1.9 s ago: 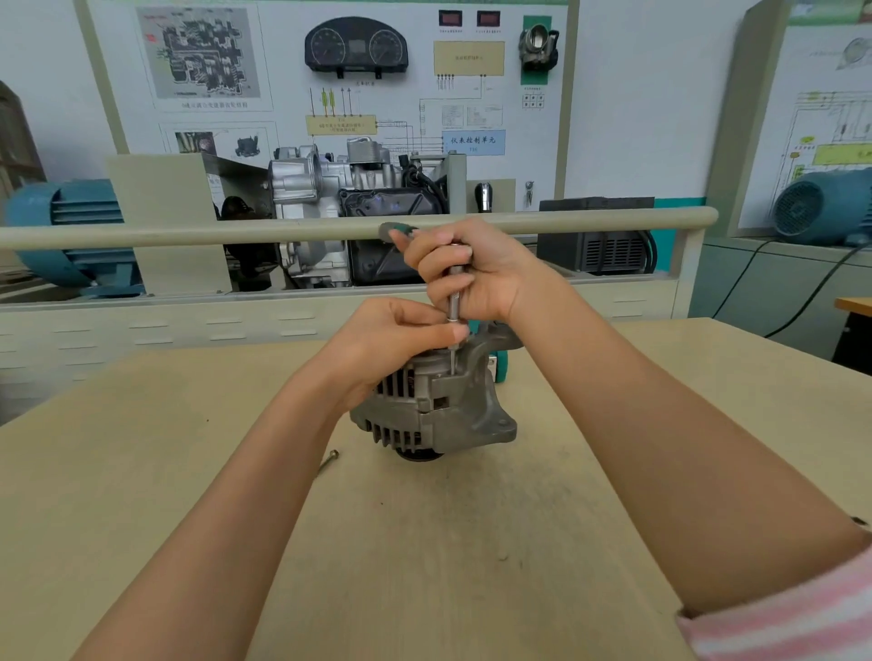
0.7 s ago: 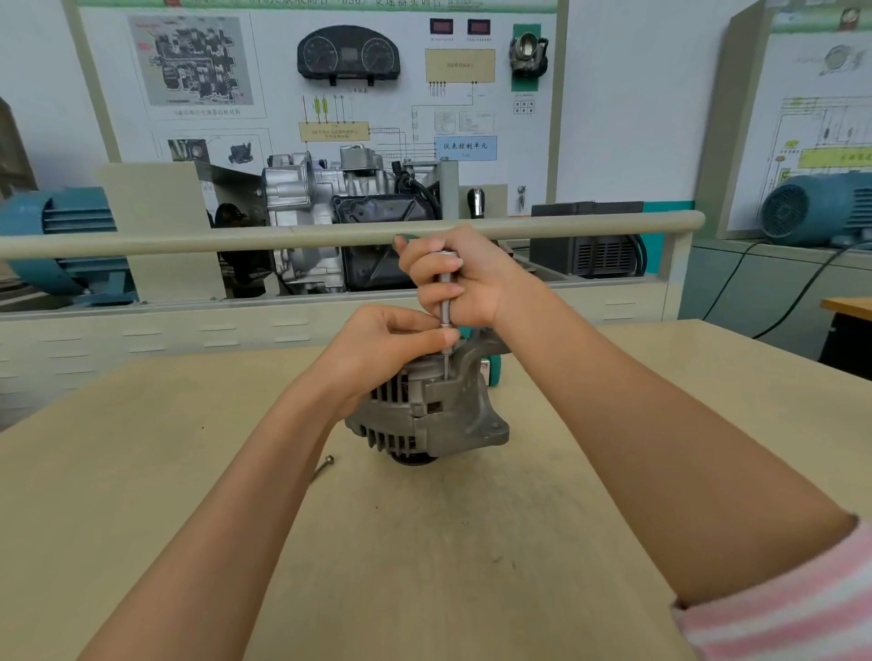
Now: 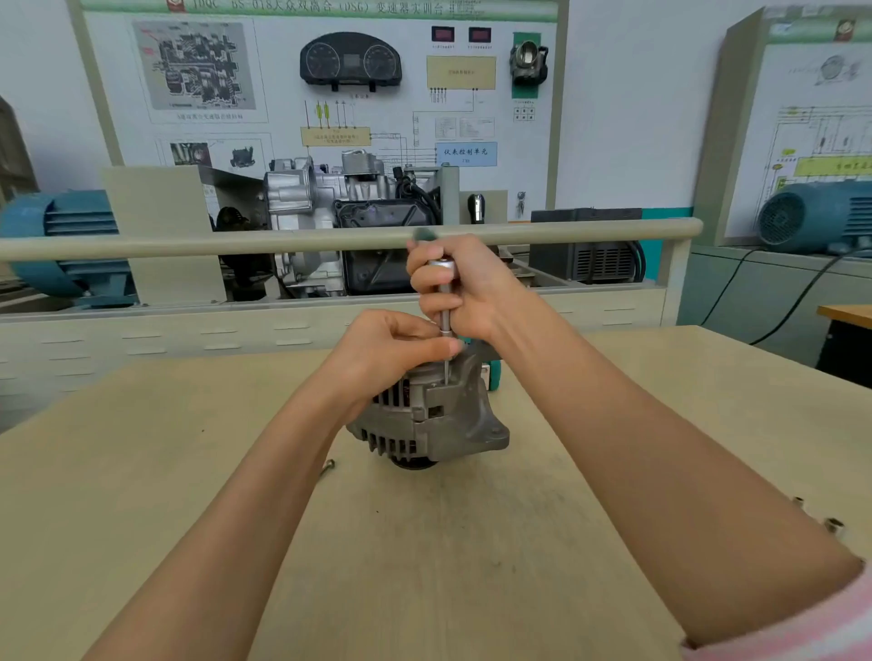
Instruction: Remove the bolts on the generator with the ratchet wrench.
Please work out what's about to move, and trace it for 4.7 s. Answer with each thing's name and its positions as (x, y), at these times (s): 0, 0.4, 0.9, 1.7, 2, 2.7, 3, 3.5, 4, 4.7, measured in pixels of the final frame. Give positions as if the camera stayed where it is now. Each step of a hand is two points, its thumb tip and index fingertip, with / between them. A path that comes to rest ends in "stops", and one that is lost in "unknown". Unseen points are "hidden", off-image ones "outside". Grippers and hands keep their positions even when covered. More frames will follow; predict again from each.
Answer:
green-handled ratchet wrench with socket extension: (441, 262) (439, 264) (453, 263) (437, 264) (433, 258) (432, 261) (461, 262) (436, 263) (426, 260) (435, 265)
right hand: (417, 261)/(413, 245) (414, 264)/(412, 249) (453, 265)/(444, 242) (419, 263)/(409, 250) (402, 255)/(388, 250) (389, 253)/(369, 257) (461, 257)/(465, 241) (402, 255)/(379, 253) (393, 258)/(361, 262) (407, 261)/(384, 253)

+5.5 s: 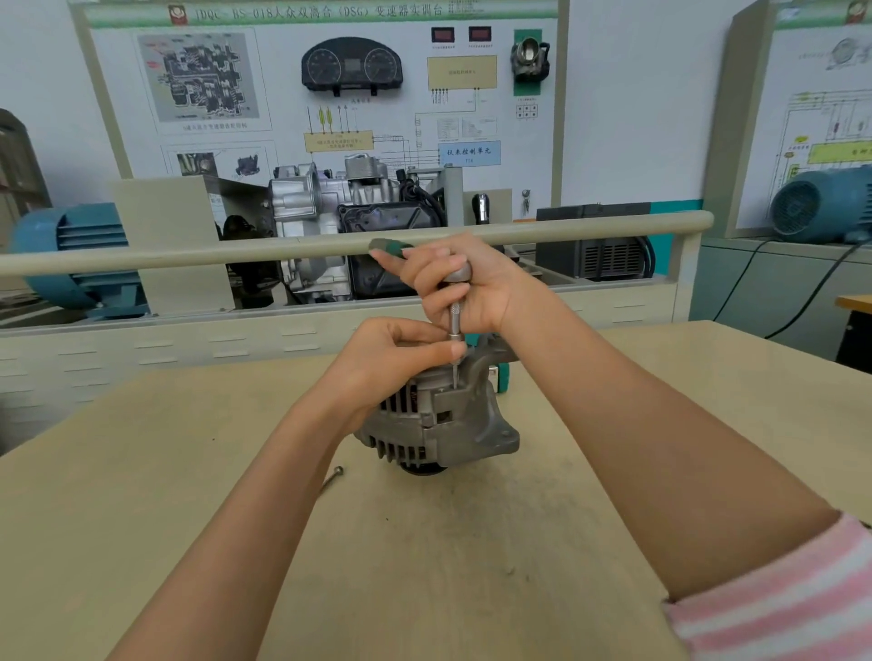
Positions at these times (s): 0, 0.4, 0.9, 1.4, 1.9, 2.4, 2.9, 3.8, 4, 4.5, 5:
green-handled ratchet wrench with socket extension: (439, 266) (461, 264) (451, 273) (441, 265) (442, 270) (478, 262) (451, 270) (455, 268) (440, 265) (446, 269) (448, 269)
right hand: (407, 262)/(380, 262) (453, 269)/(455, 244) (445, 268)/(436, 248) (412, 263)/(394, 254) (439, 270)/(430, 247) (477, 260)/(470, 242) (448, 266)/(444, 247) (435, 265)/(422, 247) (411, 258)/(389, 249) (419, 265)/(401, 249) (441, 268)/(436, 247)

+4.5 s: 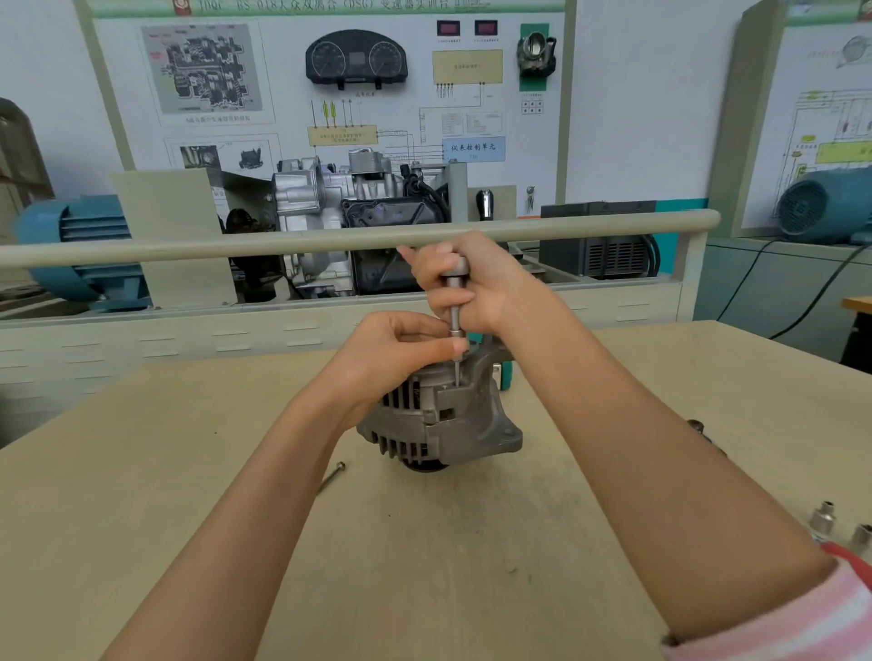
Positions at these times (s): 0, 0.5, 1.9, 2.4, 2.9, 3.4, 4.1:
green-handled ratchet wrench with socket extension: (451, 264) (452, 265) (447, 261) (452, 265) (459, 264) (506, 262) (456, 266)
right hand: (423, 261)/(406, 244) (446, 264)/(441, 243) (418, 253)/(411, 241) (440, 263)/(430, 244) (460, 268)/(450, 245) (487, 262)/(486, 236) (460, 268)/(452, 241)

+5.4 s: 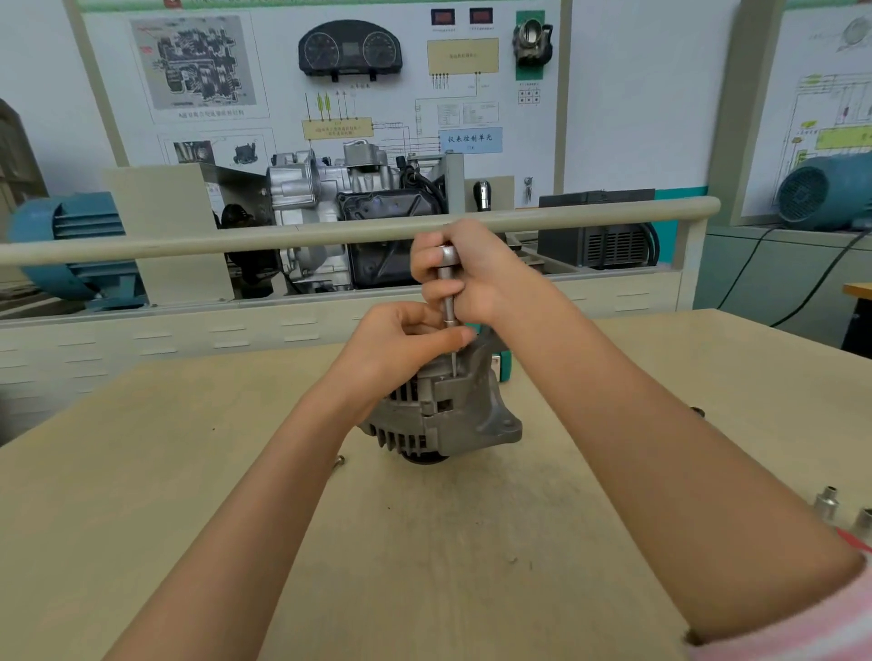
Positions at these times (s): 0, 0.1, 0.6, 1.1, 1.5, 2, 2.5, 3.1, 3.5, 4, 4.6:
green-handled ratchet wrench with socket extension: (447, 255) (441, 250) (450, 255) (462, 252) (451, 253) (444, 250) (450, 251) (446, 251) (448, 253) (462, 250) (473, 251)
right hand: (427, 254)/(424, 235) (410, 246)/(404, 236) (445, 256)/(444, 235) (473, 251)/(468, 230) (430, 253)/(433, 236) (418, 245)/(419, 232) (420, 249)/(421, 234) (418, 248)/(417, 233) (455, 256)/(443, 237) (468, 250)/(453, 232) (469, 255)/(456, 237)

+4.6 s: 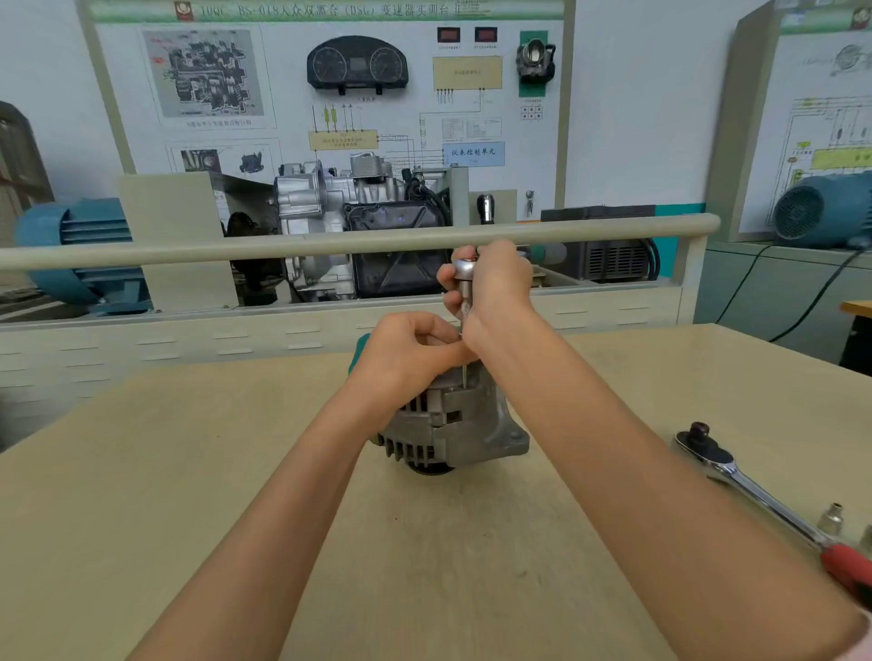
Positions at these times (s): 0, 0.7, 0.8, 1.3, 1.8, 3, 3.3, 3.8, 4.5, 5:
green-handled ratchet wrench with socket extension: (484, 264) (456, 265) (476, 262) (480, 261) (507, 260) (450, 266) (497, 261) (482, 264) (516, 262) (467, 268)
left hand: (474, 348)/(470, 347) (479, 350)/(474, 345) (475, 351)/(466, 348) (460, 339)/(479, 331) (457, 340)/(471, 338) (477, 350)/(483, 342) (473, 351)/(472, 342) (477, 346)/(474, 341) (466, 349)/(475, 342) (481, 348)/(479, 342)
right hand: (480, 268)/(467, 250) (424, 255)/(423, 246) (466, 259)/(454, 243) (471, 265)/(460, 255) (485, 257)/(497, 236) (417, 252)/(410, 250) (491, 257)/(479, 240) (475, 260)/(464, 241) (500, 254)/(495, 245) (456, 263)/(448, 246)

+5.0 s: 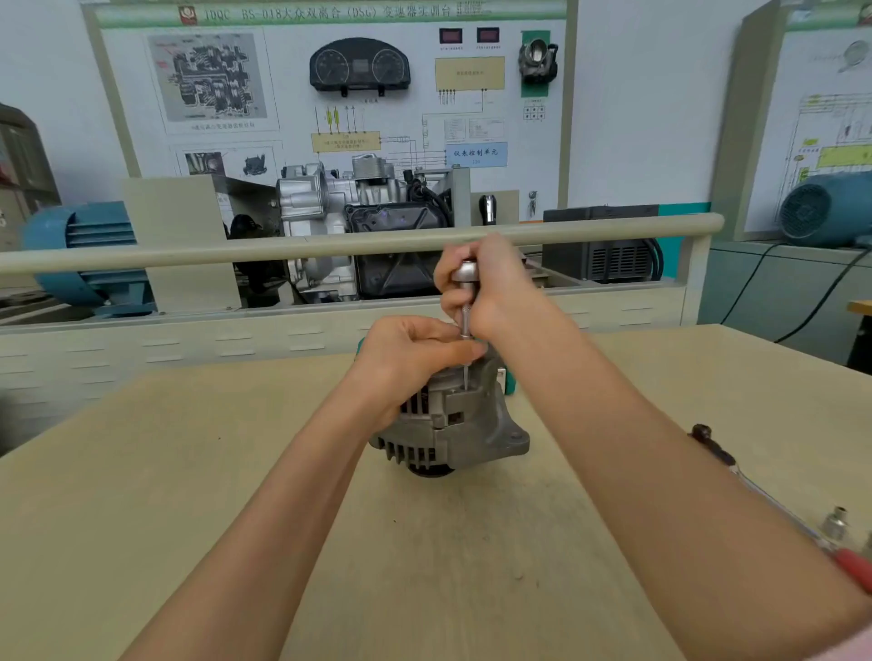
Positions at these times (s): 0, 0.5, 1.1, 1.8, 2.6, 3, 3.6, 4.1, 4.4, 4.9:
green-handled ratchet wrench with socket extension: (466, 270) (517, 251) (561, 271) (559, 278) (562, 275) (567, 273) (549, 377) (521, 424) (547, 450) (546, 508)
long steel bolt: (466, 377) (465, 379) (468, 372) (467, 358) (306, 492) (306, 492) (306, 492) (306, 492) hidden hidden
left hand: (480, 351)/(478, 345) (471, 370)/(473, 350) (478, 367)/(482, 355) (479, 326)/(467, 329) (316, 437)/(311, 445) (345, 468)/(310, 460) (441, 387)/(435, 414) (505, 416)/(505, 444) (511, 407)/(494, 425) (495, 426)/(482, 441)
right hand: (455, 265)/(446, 248) (509, 239)/(504, 225) (555, 254)/(545, 232) (547, 268)/(553, 252) (556, 276)/(562, 250) (560, 273)/(568, 247) (532, 379)/(545, 349) (508, 402)/(513, 468) (519, 374)/(477, 433) (512, 404)/(497, 451)

